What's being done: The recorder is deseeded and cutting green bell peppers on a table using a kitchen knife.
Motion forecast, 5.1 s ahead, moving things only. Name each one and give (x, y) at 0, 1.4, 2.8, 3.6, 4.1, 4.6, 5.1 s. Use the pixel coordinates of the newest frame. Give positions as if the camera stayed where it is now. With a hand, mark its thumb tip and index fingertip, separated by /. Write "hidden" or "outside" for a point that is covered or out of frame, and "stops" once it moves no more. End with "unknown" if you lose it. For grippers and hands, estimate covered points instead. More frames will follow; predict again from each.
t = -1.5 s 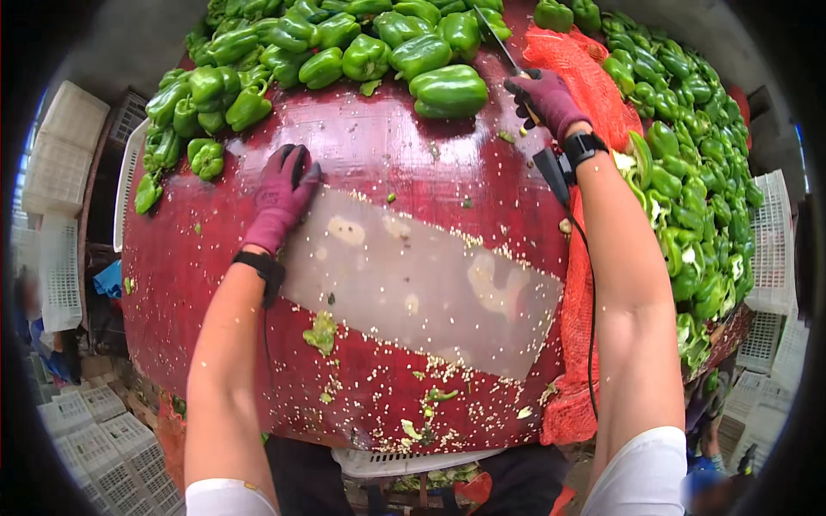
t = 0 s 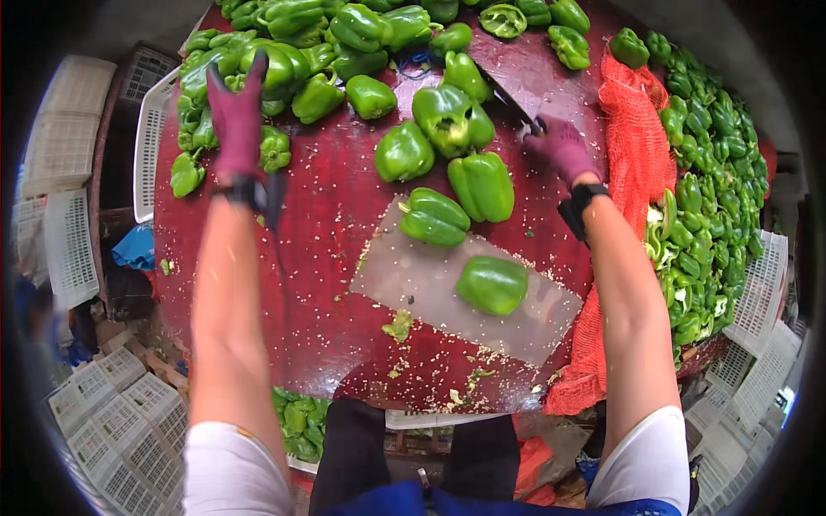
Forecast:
cleaver with wooden handle: (507, 101) (575, 107) stops
large split green bell pepper: (452, 119) (474, 165) (474, 165) (474, 165) (474, 165) (489, 214) (503, 268)
large blocky green bell pepper: hidden hidden (366, 205) (366, 205) (366, 205) (390, 263) (418, 327)
slim green bell pepper: (466, 77) (494, 85) (494, 85) (494, 85) (494, 85) (509, 162) (517, 228)
left hand: (266, 65)/(240, 63) (429, 81)/(431, 75) (299, 105)/(295, 99) (421, 101)/(410, 80) (527, 87)/(530, 69) (516, 125)/(512, 105) (499, 195)/(486, 157)
right hand: (521, 135)/(529, 126) (506, 150)/(515, 122) (525, 153)/(536, 125) (517, 152)/(522, 128) (512, 148)/(521, 125) (518, 130)/(511, 130) (537, 215)/(535, 197)

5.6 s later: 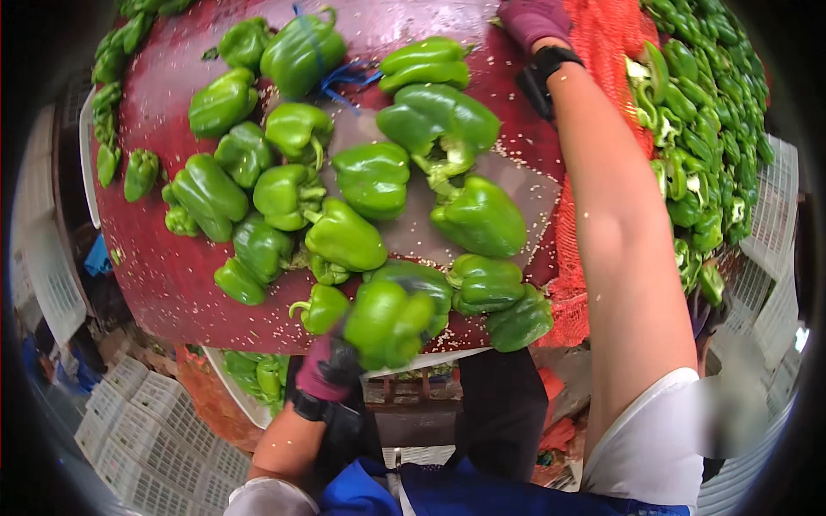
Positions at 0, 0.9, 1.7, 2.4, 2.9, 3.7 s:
cleaver with wooden handle: hidden hidden (520, 370) (425, 364) (433, 373) (417, 396)
large blocky green bell pepper: (387, 322) (406, 341) (401, 308) stops
left hand: (359, 329)/(374, 292) (337, 408)/(392, 352) (362, 341)/(339, 311) (379, 344)/(344, 326) (367, 345)/(346, 327) (368, 346)/(348, 328)
right hand: outside (758, 310)/(786, 284) (462, 428)/(468, 414) (437, 431)/(443, 414) (458, 413)/(438, 415) (443, 448)/(432, 432)

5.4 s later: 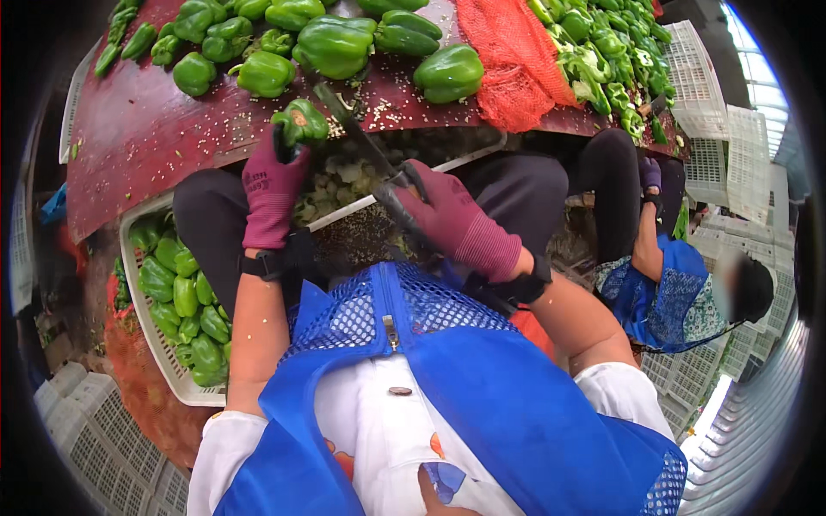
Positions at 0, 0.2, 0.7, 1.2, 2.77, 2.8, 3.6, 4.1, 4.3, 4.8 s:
cleaver with wooden handle: (359, 135) (352, 161) (337, 163) (333, 162) (520, 52) (518, 51) (532, 70) (483, 103) (499, 73) (475, 71)
smooth dark green bell pepper: (448, 74) (448, 74) (448, 74) (448, 74) (448, 74) (448, 74) (448, 74) (454, 70) (463, 64) (465, 62)
small green pepper with brown blemish: (301, 124) (307, 124) (307, 121) (310, 120) (299, 121) (297, 123) (286, 101) (294, 98) stops
left hand: (307, 147)/(285, 124) (313, 149)/(291, 128) (310, 148)/(293, 130) (307, 150)/(295, 134) (299, 129)/(274, 115) (294, 126)/(272, 115) (289, 99)/(265, 92) (442, 76)/(431, 48) (452, 84)/(434, 72) (417, 65)/(400, 47)
right hand: (387, 192)/(399, 183) (377, 209)/(392, 188) (375, 216)/(392, 193) (374, 222)/(392, 193) (506, 98)/(503, 98) (506, 95)/(502, 100) (523, 118)/(510, 125) (472, 140)/(473, 147) (496, 107)/(496, 116) (473, 97)/(469, 109)

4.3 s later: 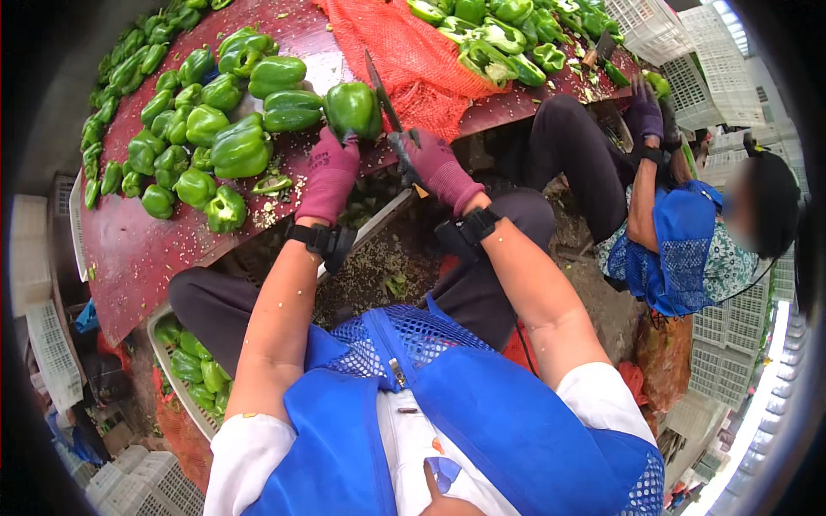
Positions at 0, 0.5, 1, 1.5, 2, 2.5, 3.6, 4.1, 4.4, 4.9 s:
cleaver with wooden handle: (385, 103) (362, 113) (332, 123) (322, 96) (290, 109) (266, 144) (318, 23) (274, 18) (209, 73) (204, 80)
ribbed dark green bell pepper: (293, 111) (293, 111) (299, 99) (301, 93) (278, 107) stops
long green bell pepper: (276, 76) (276, 76) (276, 76) (276, 76) (276, 76) (276, 76) (306, 43) (289, 37) stops
squat green bell pepper: (222, 93) (222, 93) (222, 93) (222, 93) (222, 93) (222, 93) (222, 93) (222, 93) (213, 100) (208, 103)
left hand: (347, 136)/(330, 132) (306, 137)/(287, 127) (293, 99)/(286, 79) (243, 101)/(222, 83) (235, 148)/(222, 154) (235, 149)/(213, 140) (289, 48)/(290, 46) (197, 102)/(180, 98) (218, 121)/(197, 109) (213, 116)/(188, 112)
right hand: (394, 139)/(404, 145) (368, 141)/(377, 150) (350, 174)/(359, 174) (329, 125)/(339, 122) (313, 161)/(326, 161) (285, 170)/(300, 163) (331, 40)/(343, 51) (300, 41)/(316, 50) (249, 68)/(267, 69) (241, 69)/(256, 70)

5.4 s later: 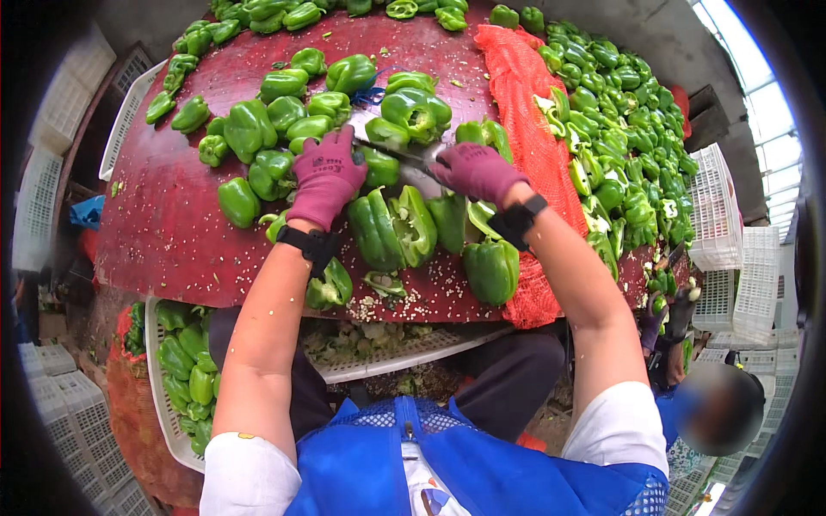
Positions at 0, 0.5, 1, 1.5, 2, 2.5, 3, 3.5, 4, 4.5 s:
cleaver with wooden handle: (394, 154) (471, 128) (474, 78) (468, 108) (447, 85) (438, 80) (363, 143) (353, 183) (221, 186) (237, 200)
large split green bell pepper: (417, 114) (424, 116) (425, 135) (427, 150) stops
slim green bell pepper: (410, 84) (410, 84) (410, 84) (418, 95) (412, 104) (417, 109) stops
small round green bell pepper: (239, 203) (239, 203) (239, 203) (239, 203) (239, 203) (239, 203) (239, 203) (241, 202) (212, 226) (229, 225)
left hand: (363, 165)/(345, 130) (407, 109)/(397, 84) (399, 130)/(398, 100) (400, 97)/(399, 81) (399, 111)/(392, 112) (287, 142)/(278, 125) (295, 183)/(284, 156) (217, 179)/(210, 171) (212, 183)/(216, 189) (232, 173)/(222, 170)
right hand: (433, 166)/(447, 165) (487, 163)/(487, 158) (490, 152)/(483, 159) (491, 161)/(487, 165) (466, 115)/(465, 128) (455, 113)/(458, 130) (360, 229)/(371, 230) (340, 231)/(355, 240) (245, 245)/(264, 244) (263, 258)/(279, 250)

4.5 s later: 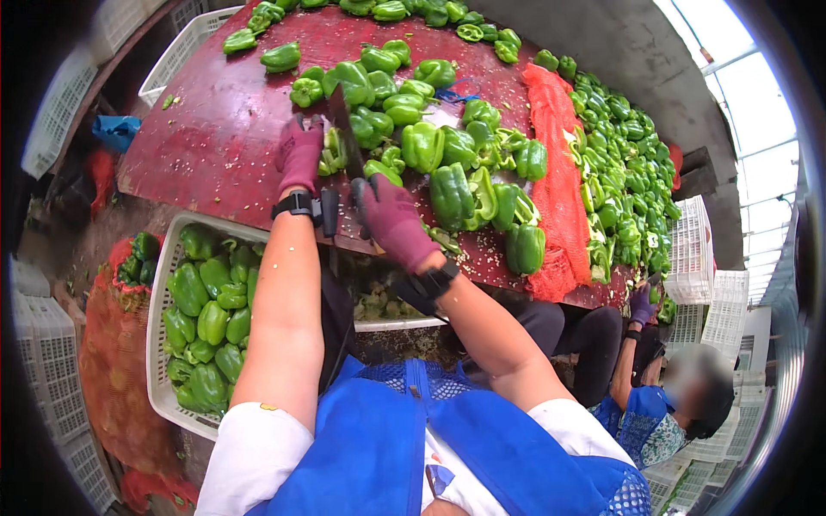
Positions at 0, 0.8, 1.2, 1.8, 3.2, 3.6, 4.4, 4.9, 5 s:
cleaver with wooden handle: (345, 132) (387, 113) (355, 118) (379, 95) (432, 116) (443, 96) (391, 49) (359, 81) (354, 83)
lobed dark green bell pepper: (370, 126) (358, 135) (350, 135) (358, 149) stops
left hand: (315, 116)/(298, 113) (351, 149)/(333, 114) (341, 146)/(317, 117) (364, 122)/(345, 106) (412, 106)/(402, 100) (407, 94)/(396, 80) (325, 84)/(309, 71) (301, 77)/(290, 60) (302, 81)/(293, 72)
right hand: (356, 187)/(365, 187) (409, 157)/(416, 158) (375, 143)/(383, 147) (401, 145)/(406, 147) (444, 149)/(442, 152) (445, 124)/(451, 132) (407, 83)/(416, 90) (365, 110)/(368, 115) (366, 111)/(373, 117)

